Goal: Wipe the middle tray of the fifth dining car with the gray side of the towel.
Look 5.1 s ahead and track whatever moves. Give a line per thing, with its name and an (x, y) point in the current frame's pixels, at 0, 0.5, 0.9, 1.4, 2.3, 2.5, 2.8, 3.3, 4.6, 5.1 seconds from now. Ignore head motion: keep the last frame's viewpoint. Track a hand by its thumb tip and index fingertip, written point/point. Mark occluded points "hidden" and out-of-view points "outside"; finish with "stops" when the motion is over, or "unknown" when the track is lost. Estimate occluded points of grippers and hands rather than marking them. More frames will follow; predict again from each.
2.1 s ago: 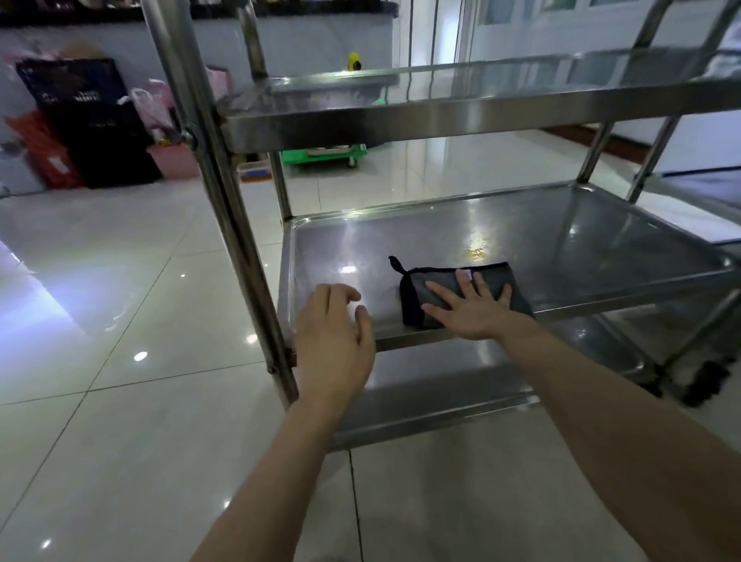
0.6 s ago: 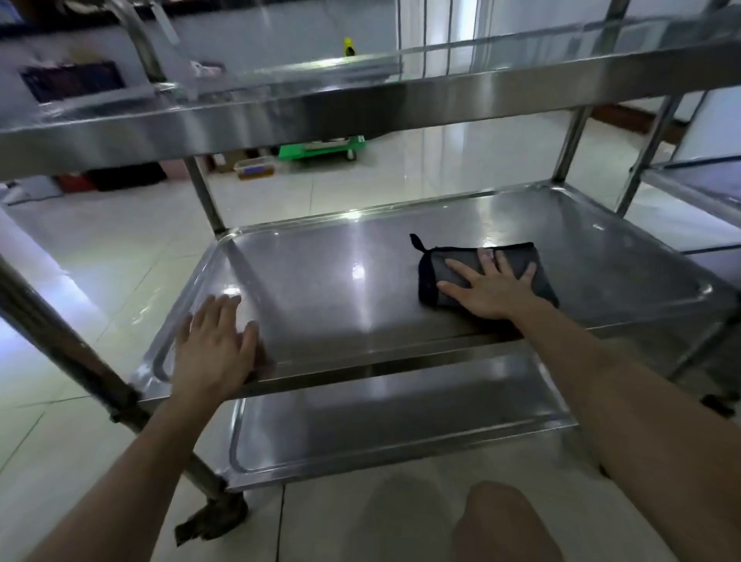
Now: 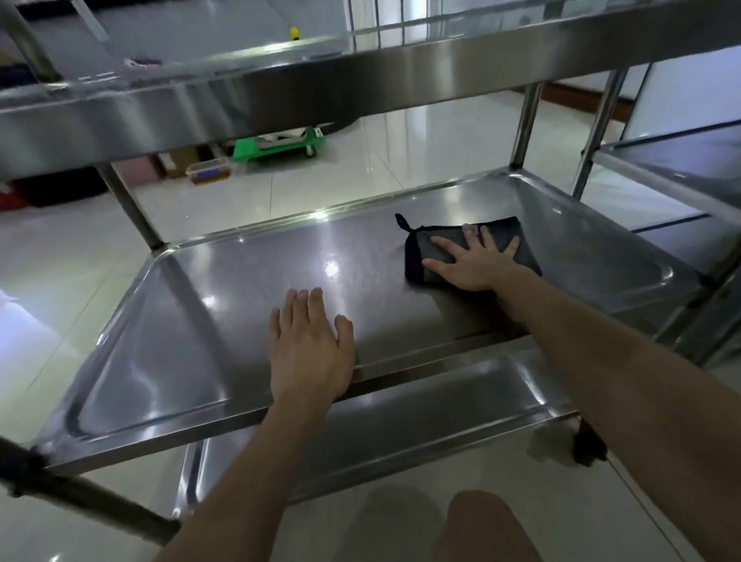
gray and black towel: (469, 254) (354, 253) (539, 230) (395, 241) (445, 282) (554, 255) (534, 208) (433, 277) (312, 273) (289, 353)
left hand: (338, 315)/(317, 292) (334, 303)/(311, 277) (342, 297)/(325, 285) (355, 301)/(343, 291) (348, 293)/(343, 291) (351, 292)/(344, 289) (356, 293)/(343, 288) (348, 286)/(347, 285) (198, 323)/(185, 310) (163, 345)/(169, 354)
right hand: (423, 259)/(437, 237) (318, 271)/(323, 249) (496, 231)/(512, 215) (361, 254)/(365, 234) (414, 301)/(413, 269) (513, 261)/(519, 235) (493, 211)/(507, 196) (406, 299)/(395, 270) (265, 294)/(274, 265) (250, 361)/(253, 326)

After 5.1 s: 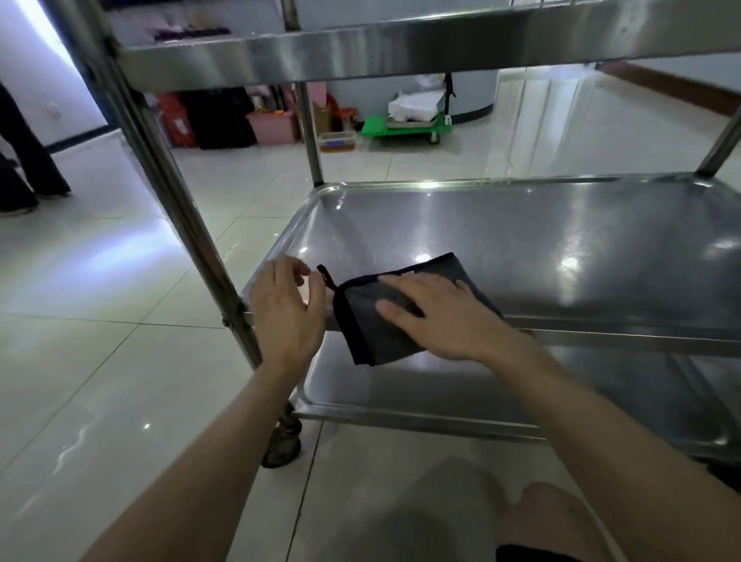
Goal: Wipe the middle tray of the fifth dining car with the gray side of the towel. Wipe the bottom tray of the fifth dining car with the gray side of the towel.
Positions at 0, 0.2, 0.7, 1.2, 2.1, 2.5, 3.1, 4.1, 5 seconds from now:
gray and black towel: (411, 308) (412, 303) (391, 335) (349, 427) (362, 386) (352, 348) (401, 385) (350, 378) (471, 388)
left hand: (310, 270)/(311, 279) (325, 307)/(332, 337) (334, 341)/(339, 324) (321, 407)/(320, 407) (290, 355)/(287, 371) (286, 363)/(278, 378) (287, 368)/(283, 375) (286, 366)/(282, 379) (395, 369)/(380, 350)
right hand: (380, 303)/(382, 276) (445, 262)/(467, 257) (429, 295)/(438, 279) (396, 428)/(400, 403) (329, 391)/(341, 367) (320, 350)/(334, 329) (369, 390)/(380, 365) (319, 384)/(332, 360) (438, 392)/(448, 365)

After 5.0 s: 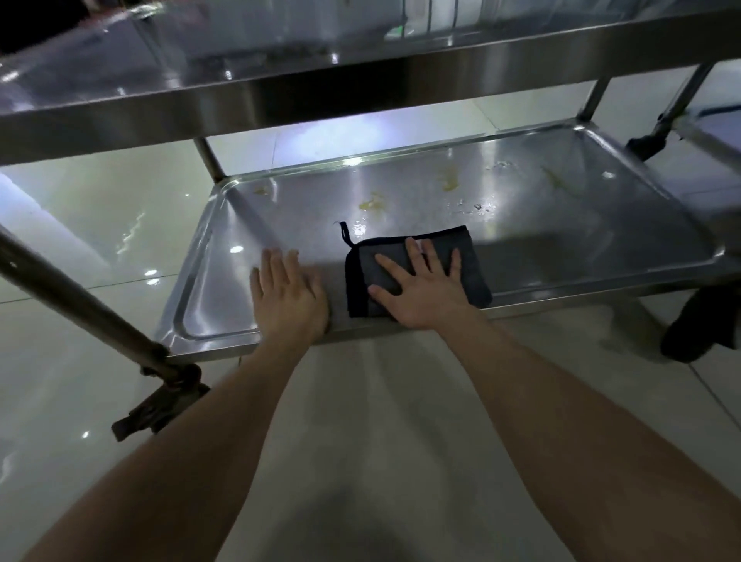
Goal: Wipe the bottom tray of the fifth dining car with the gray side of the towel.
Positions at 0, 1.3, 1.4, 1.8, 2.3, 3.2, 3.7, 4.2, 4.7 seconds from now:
gray and black towel: (415, 273) (532, 234) (530, 236) (508, 265) (569, 227) (525, 272) (560, 223) (528, 276) (484, 260)
left hand: (309, 271)/(285, 253) (304, 283)/(291, 271) (330, 278)/(316, 262) (416, 262)/(399, 244) (422, 263)/(408, 245) (426, 260)/(407, 246) (433, 255)/(409, 241) (421, 256)/(410, 234) (294, 275)/(274, 266)
right hand: (372, 287)/(382, 253) (490, 241)/(498, 215) (484, 240)/(493, 215) (470, 275)/(471, 241) (522, 233)/(530, 207) (492, 291)/(488, 254) (516, 230)/(523, 204) (522, 252)/(534, 235) (430, 263)/(470, 227)

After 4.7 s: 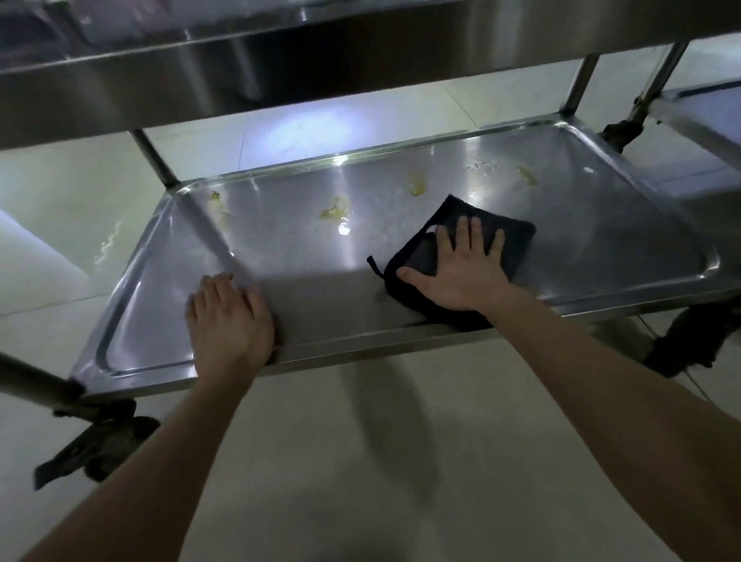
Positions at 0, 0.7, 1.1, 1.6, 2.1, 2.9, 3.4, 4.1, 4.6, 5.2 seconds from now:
gray and black towel: (459, 261) (329, 282) (276, 271) (217, 336) (216, 321) (191, 374) outside hidden hidden outside
left hand: (247, 288)/(228, 278) (164, 313)/(150, 293) (150, 320)/(132, 296) (118, 356)/(121, 345) outside/(13, 370) outside/(18, 375) outside unknown
right hand: (399, 268)/(443, 225) (284, 284)/(306, 247) (226, 285)/(248, 244) (176, 364)/(188, 312) (168, 346)/(187, 297) (191, 410)/(164, 388) outside unknown

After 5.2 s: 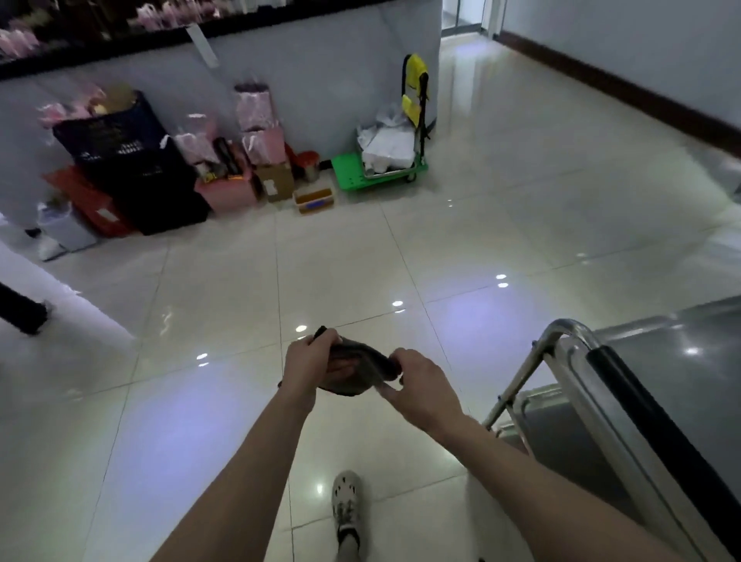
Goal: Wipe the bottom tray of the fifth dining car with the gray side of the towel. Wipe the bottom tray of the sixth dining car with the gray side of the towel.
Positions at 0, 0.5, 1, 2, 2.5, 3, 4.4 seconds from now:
gray and black towel: (351, 365) (420, 252) (508, 185) (697, 235) (711, 261) (658, 339) (670, 430)
left hand: (337, 342)/(344, 347) (396, 239)/(403, 228) (500, 171)/(501, 165) (711, 227)/(716, 223) (736, 265)/(740, 267) (679, 348)/(684, 344) (737, 371)/(726, 369)
right hand: (377, 385)/(390, 373) (449, 244)/(447, 242) (527, 202)/(527, 197) (681, 252)/(692, 247) (695, 269)/(703, 267) (646, 347)/(650, 345) (695, 421)/(707, 449)

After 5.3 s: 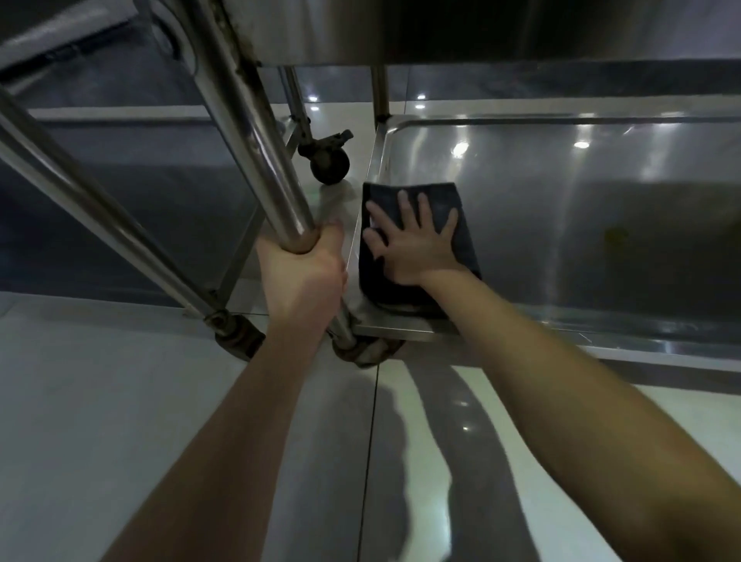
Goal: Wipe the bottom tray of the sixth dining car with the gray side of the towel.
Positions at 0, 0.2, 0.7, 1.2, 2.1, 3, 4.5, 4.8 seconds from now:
gray and black towel: (416, 246) (407, 190) (444, 283) (585, 297) (503, 196) (572, 250) outside (678, 206)
left hand: (334, 224)/(319, 236) (330, 225)/(307, 230) (338, 229)/(333, 255) (508, 368)/(468, 282) (483, 349)/(487, 249) (504, 364)/(490, 246) outside/(698, 268) outside/(699, 268)
right hand: (370, 230)/(373, 202) (367, 178)/(374, 159) (395, 281)/(397, 244) (532, 288)/(534, 247) (460, 196)/(465, 165) (523, 250)/(527, 210) outside (636, 210)/(636, 176)

